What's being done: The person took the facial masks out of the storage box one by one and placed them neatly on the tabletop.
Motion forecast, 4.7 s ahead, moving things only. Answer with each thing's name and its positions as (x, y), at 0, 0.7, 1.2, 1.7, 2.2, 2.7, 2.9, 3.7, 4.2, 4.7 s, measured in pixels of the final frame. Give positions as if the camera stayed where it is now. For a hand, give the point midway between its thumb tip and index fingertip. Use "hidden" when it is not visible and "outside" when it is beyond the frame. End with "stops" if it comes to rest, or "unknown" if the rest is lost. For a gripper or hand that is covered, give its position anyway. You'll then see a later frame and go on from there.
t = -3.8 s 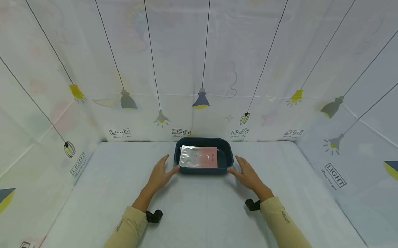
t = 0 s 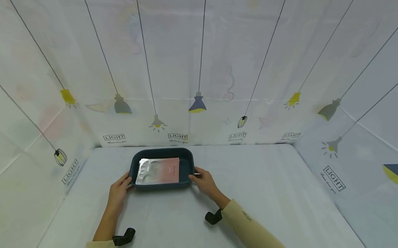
pink and silver facial mask packet: (158, 171) (153, 172) (152, 171) (152, 171) (152, 171) (152, 171) (152, 171) (150, 171) stops
right hand: (196, 170) (190, 171) (191, 171) (195, 161) (184, 156) (176, 163) (174, 169) (173, 166) (172, 163) (169, 167)

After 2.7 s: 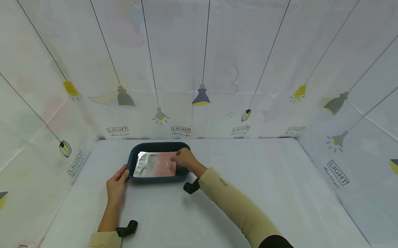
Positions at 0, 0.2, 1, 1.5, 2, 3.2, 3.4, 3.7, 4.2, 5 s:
pink and silver facial mask packet: (155, 164) (156, 164) (154, 164) (152, 162) (152, 163) (156, 155) (158, 154) (164, 150) (181, 143) (198, 137)
right hand: (179, 156) (177, 162) (176, 159) (175, 157) (172, 160) (177, 151) (179, 149) (186, 146) (203, 139) (220, 135)

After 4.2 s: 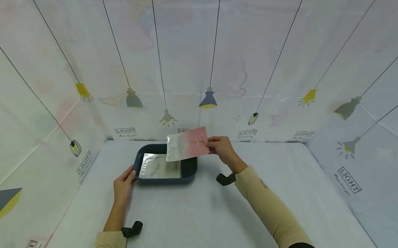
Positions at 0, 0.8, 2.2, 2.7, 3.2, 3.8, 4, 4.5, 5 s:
pink and silver facial mask packet: (187, 145) (203, 139) (220, 149) (220, 153) stops
right hand: (209, 142) (226, 138) (239, 148) (240, 152) (238, 152) (239, 154) (240, 152) (236, 147) (221, 146)

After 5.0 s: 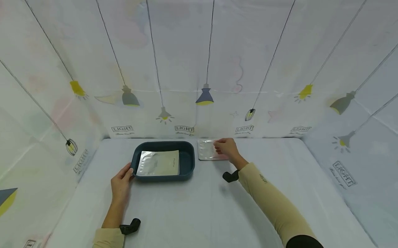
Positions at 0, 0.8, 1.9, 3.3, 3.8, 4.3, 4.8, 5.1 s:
pale green facial mask packet: (159, 163) (159, 163) (156, 162) (160, 158) (164, 158) (169, 156) (179, 151) (186, 148)
right hand: (219, 143) (183, 160) (178, 160) (182, 153) (185, 151) (191, 148) (200, 145) (206, 141)

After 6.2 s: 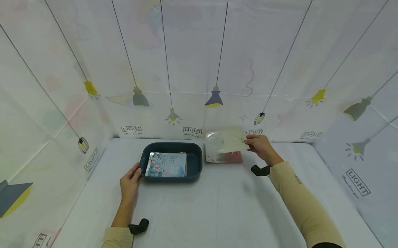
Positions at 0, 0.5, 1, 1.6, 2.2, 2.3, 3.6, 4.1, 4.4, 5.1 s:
pale green facial mask packet: (226, 141) (239, 142) (249, 148) (259, 151) (261, 154) (261, 154) (262, 158) stops
right hand: (247, 138) (260, 139) (269, 145) (278, 150) (280, 152) (280, 152) (276, 156) (265, 152) (257, 151) (239, 147)

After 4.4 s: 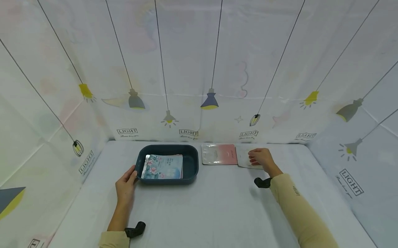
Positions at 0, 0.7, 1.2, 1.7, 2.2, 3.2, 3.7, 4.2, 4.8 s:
right hand: (253, 152) (235, 148) (223, 146) (214, 144) (202, 146) (184, 163) (184, 164) (184, 164) (182, 168)

